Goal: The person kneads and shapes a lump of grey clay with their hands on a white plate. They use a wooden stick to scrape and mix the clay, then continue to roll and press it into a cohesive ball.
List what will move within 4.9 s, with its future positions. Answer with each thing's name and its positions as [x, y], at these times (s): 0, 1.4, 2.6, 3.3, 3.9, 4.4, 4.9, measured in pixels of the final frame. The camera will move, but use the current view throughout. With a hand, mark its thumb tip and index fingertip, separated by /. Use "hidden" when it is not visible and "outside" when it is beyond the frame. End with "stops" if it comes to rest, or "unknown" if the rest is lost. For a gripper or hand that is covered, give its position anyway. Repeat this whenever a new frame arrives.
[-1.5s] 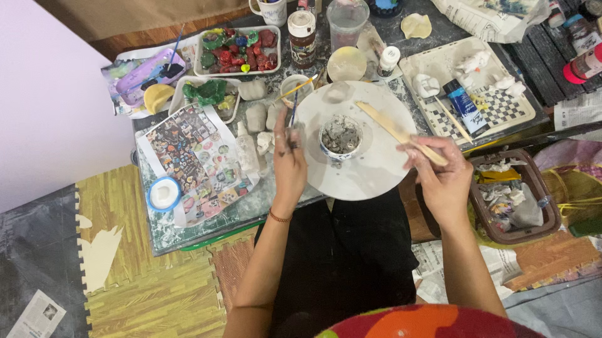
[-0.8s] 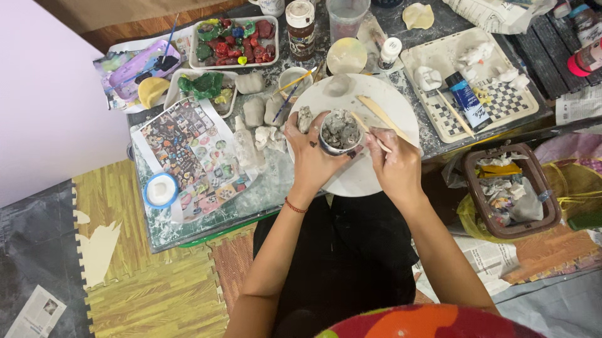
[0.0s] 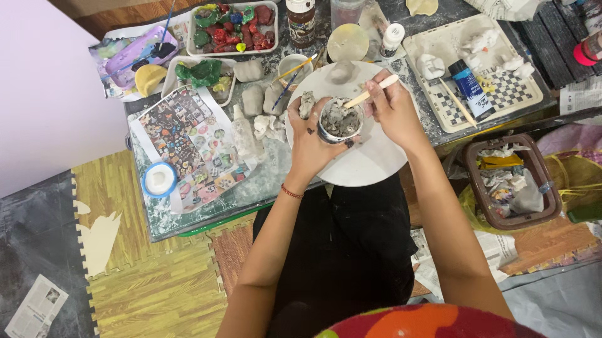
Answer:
lump of grey clay: [307, 104] [307, 103] [291, 105] [313, 109] [311, 106] [339, 112] [346, 117]
flat wooden stick: [371, 92] [358, 117] [374, 115] [377, 123] [384, 115] [373, 115] [363, 122]
left hand: [358, 142]/[328, 98] [355, 144]/[331, 98] [298, 111]/[272, 86] [316, 114]/[313, 99] [311, 110]/[312, 96] [320, 102]/[345, 97] [324, 84]/[352, 100]
right hand: [369, 84]/[370, 93] [353, 108]/[363, 111] [367, 105]/[370, 109] [382, 114]/[386, 126] [390, 109]/[387, 126] [371, 119]/[381, 118] [372, 138]/[376, 131]

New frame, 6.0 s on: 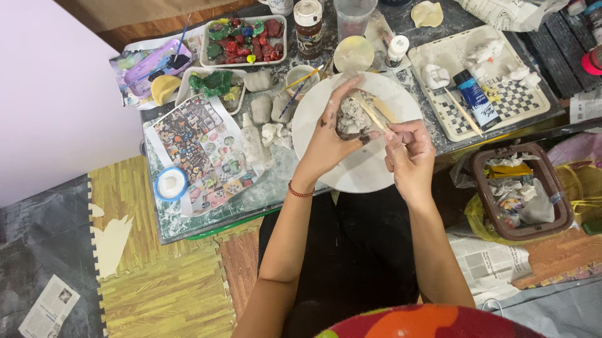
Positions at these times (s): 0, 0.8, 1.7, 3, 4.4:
lump of grey clay: [354, 115] [347, 125] [354, 123] [326, 116] [372, 151]
flat wooden stick: [378, 121] [374, 142] [390, 147] [389, 155] hidden
left hand: [380, 137]/[359, 77] [364, 140]/[365, 114] [371, 142]/[365, 104] [335, 134]/[326, 99] [391, 173]/[342, 104]
right hand: [390, 134]/[393, 132] [378, 154]/[383, 148] [408, 154]/[405, 164] [408, 161]/[410, 170] [397, 129]/[366, 106]

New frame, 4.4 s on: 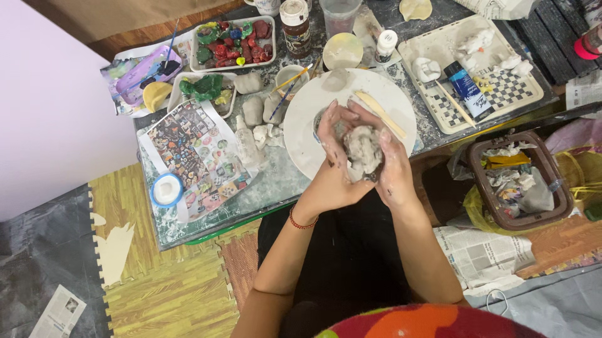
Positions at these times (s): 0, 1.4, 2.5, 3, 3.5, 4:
lump of grey clay: [362, 150] [372, 151] [342, 161] [392, 163] [368, 162] [354, 172]
left hand: [382, 172]/[330, 105] [319, 142]/[336, 104] [294, 154]/[274, 110] [308, 151]/[306, 105] [337, 144]/[351, 110] [339, 142]/[361, 176]
right hand: [385, 128]/[355, 106] [368, 145]/[385, 88] [343, 158]/[341, 133] [424, 126]/[396, 167] [409, 128]/[371, 122] [412, 151]/[395, 132]

